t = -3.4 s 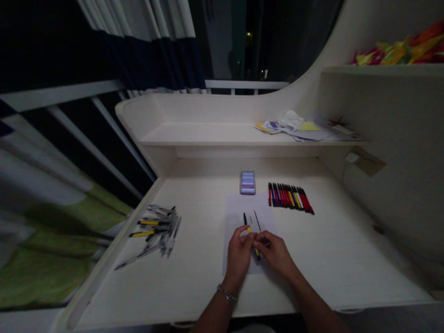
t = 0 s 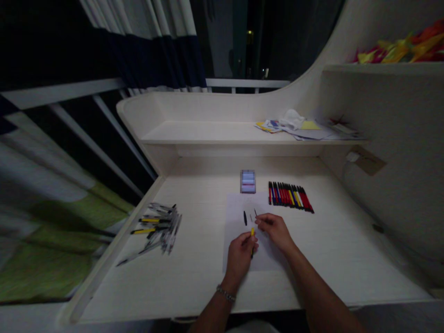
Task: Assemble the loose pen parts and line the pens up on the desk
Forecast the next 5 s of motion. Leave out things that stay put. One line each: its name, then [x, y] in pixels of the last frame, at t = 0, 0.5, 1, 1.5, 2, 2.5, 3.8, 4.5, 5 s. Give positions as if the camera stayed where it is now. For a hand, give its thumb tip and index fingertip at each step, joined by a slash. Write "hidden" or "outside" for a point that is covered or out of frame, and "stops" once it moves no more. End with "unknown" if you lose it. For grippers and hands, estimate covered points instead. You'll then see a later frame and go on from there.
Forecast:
thin ink refill: [257, 216] [257, 216] [257, 214] [264, 210] [259, 214] [255, 225] [255, 224] [248, 227] [248, 226]
right hand: [257, 222]/[255, 220] [258, 228]/[253, 227] [263, 220]/[262, 218] [264, 207]/[263, 207] [259, 213]/[258, 213] [254, 231]/[256, 234] [257, 211]/[256, 209] [248, 220]/[247, 221] [250, 211]/[250, 208]

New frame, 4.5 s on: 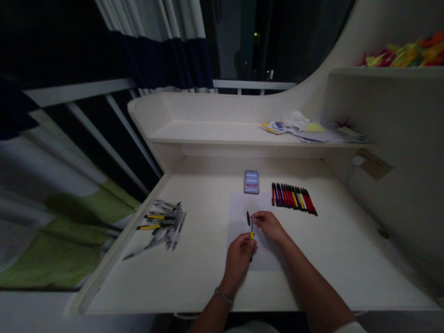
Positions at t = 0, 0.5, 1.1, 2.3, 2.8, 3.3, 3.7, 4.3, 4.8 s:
yellow pen barrel: [251, 245] [251, 246] [254, 246] [256, 251] [259, 252] [259, 250] [259, 251] [258, 250] [261, 245]
black pen grip tip: [248, 217] [255, 217] [259, 210] [261, 232] [258, 228] [259, 225] [258, 226] [258, 224] [257, 221]
left hand: [255, 240]/[255, 237] [255, 241]/[254, 237] [259, 243]/[258, 238] [264, 244]/[259, 245] [264, 243]/[262, 243] [263, 241]/[261, 242] [264, 240]/[262, 241] [263, 242]/[261, 241] [264, 236]/[262, 235]
right hand: [251, 219]/[250, 220] [253, 211]/[253, 209] [260, 207]/[260, 200] [256, 222]/[261, 227] [258, 221]/[254, 224] [255, 223]/[258, 227] [256, 223]/[256, 227] [257, 222]/[254, 224] [263, 223]/[258, 223]

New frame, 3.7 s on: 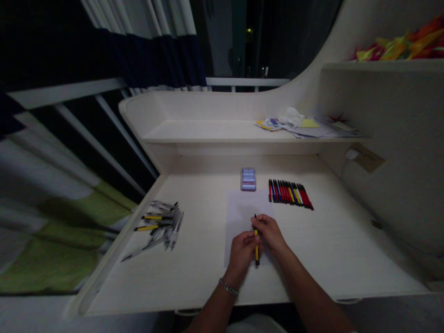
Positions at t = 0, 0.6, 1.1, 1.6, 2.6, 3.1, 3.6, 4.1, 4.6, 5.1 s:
yellow pen barrel: [257, 246] [256, 245] [258, 241] [264, 223] [282, 215] [278, 211] [264, 204] [260, 206] [264, 205] [281, 209]
black pen grip tip: [255, 222] [255, 221] [253, 218] [246, 227] [271, 228] [269, 220] [248, 204] [247, 207] [250, 205] [269, 224]
left hand: [261, 236]/[260, 236] [261, 238]/[258, 237] [262, 232]/[259, 231] [261, 229]/[262, 224] [254, 243]/[258, 237] [247, 230]/[251, 225] [247, 230]/[248, 221] stops
right hand: [253, 219]/[254, 223] [254, 218]/[252, 220] [260, 219]/[256, 219] [275, 217]/[270, 219] [289, 199]/[283, 208] [280, 194]/[275, 203] [255, 199]/[253, 203] [248, 206]/[248, 208] [251, 202]/[252, 205] [289, 198]/[277, 208]

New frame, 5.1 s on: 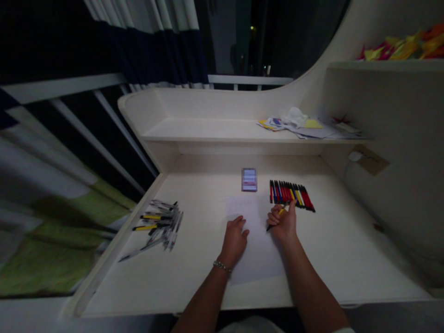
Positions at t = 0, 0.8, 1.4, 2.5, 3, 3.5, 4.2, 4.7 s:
yellow pen barrel: [282, 211] [276, 228] [311, 207] [314, 204] stops
black pen grip tip: [270, 227] [259, 228] [306, 197] [307, 192] stops
yellow pen barrel: [143, 228] [143, 228] [143, 228] [143, 228] [143, 228] [186, 230] [245, 233] [251, 236]
black pen grip tip: [161, 226] [161, 226] [161, 226] [161, 226] hidden hidden [244, 215] [249, 216]
left hand: [247, 231]/[247, 221] [259, 228]/[257, 227] [265, 237]/[266, 231] [260, 241]/[263, 236] [168, 229]/[172, 224] unknown
right hand: [291, 200]/[278, 209] [288, 225]/[281, 226] [313, 213]/[312, 211] [296, 208]/[294, 206] [263, 236]/[260, 228] [263, 235]/[260, 227] [261, 234]/[259, 226] [263, 231]/[260, 226]

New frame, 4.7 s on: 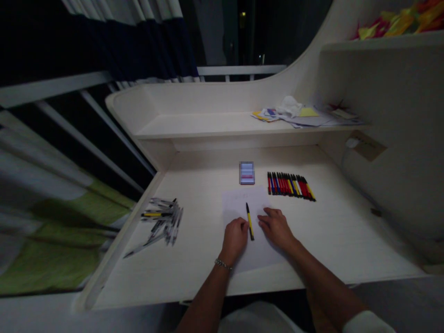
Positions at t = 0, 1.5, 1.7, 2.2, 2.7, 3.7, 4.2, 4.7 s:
yellow pen barrel: [250, 227] [250, 235] [252, 237] [250, 237] [252, 238] [250, 239] [247, 247] [238, 249]
black pen grip tip: [248, 208] [248, 214] [248, 215] [249, 215] [249, 213] [249, 213] [249, 201] [237, 213]
thin ink refill: hidden hidden hidden hidden hidden hidden [247, 219] [236, 225]
left hand: [248, 223]/[249, 227] [254, 226]/[254, 229] [253, 224]/[255, 231] [255, 226]/[255, 228] [256, 228]/[254, 224] [256, 229]/[251, 222] [252, 235]/[249, 227] [242, 236]/[239, 229]
right hand: [261, 221]/[258, 217] [245, 206]/[245, 212] [248, 205]/[244, 210] [247, 208]/[247, 210] [249, 207]/[247, 211] [247, 211]/[247, 213] [248, 200]/[246, 198] [236, 213]/[238, 216]

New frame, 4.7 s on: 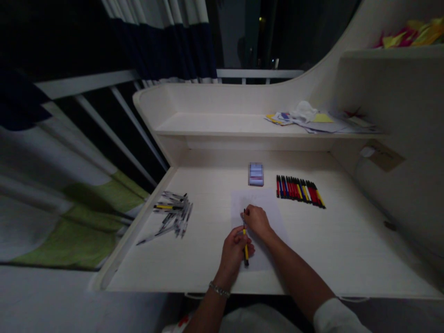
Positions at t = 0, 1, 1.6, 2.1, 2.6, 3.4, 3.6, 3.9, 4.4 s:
yellow pen barrel: [246, 248] [250, 247] [255, 248] [255, 247] [261, 243] [260, 242] [260, 237] [264, 233] [270, 219]
thin ink refill: [244, 224] [248, 222] [257, 220] [257, 218] stops
left hand: [250, 235]/[247, 228] [254, 234]/[251, 228] [262, 237]/[258, 230] [260, 233]/[257, 234] [266, 231]/[266, 237] [263, 231]/[260, 233] [262, 228]/[259, 229] [267, 226]/[263, 225] [263, 248]/[266, 241]
right hand: [244, 213]/[245, 216] [252, 213]/[252, 220] [258, 209]/[256, 213] [256, 211]/[256, 214] [260, 225]/[257, 226] [263, 215]/[262, 216] [266, 216]/[265, 219] [264, 236]/[265, 235] [268, 220]/[269, 221]

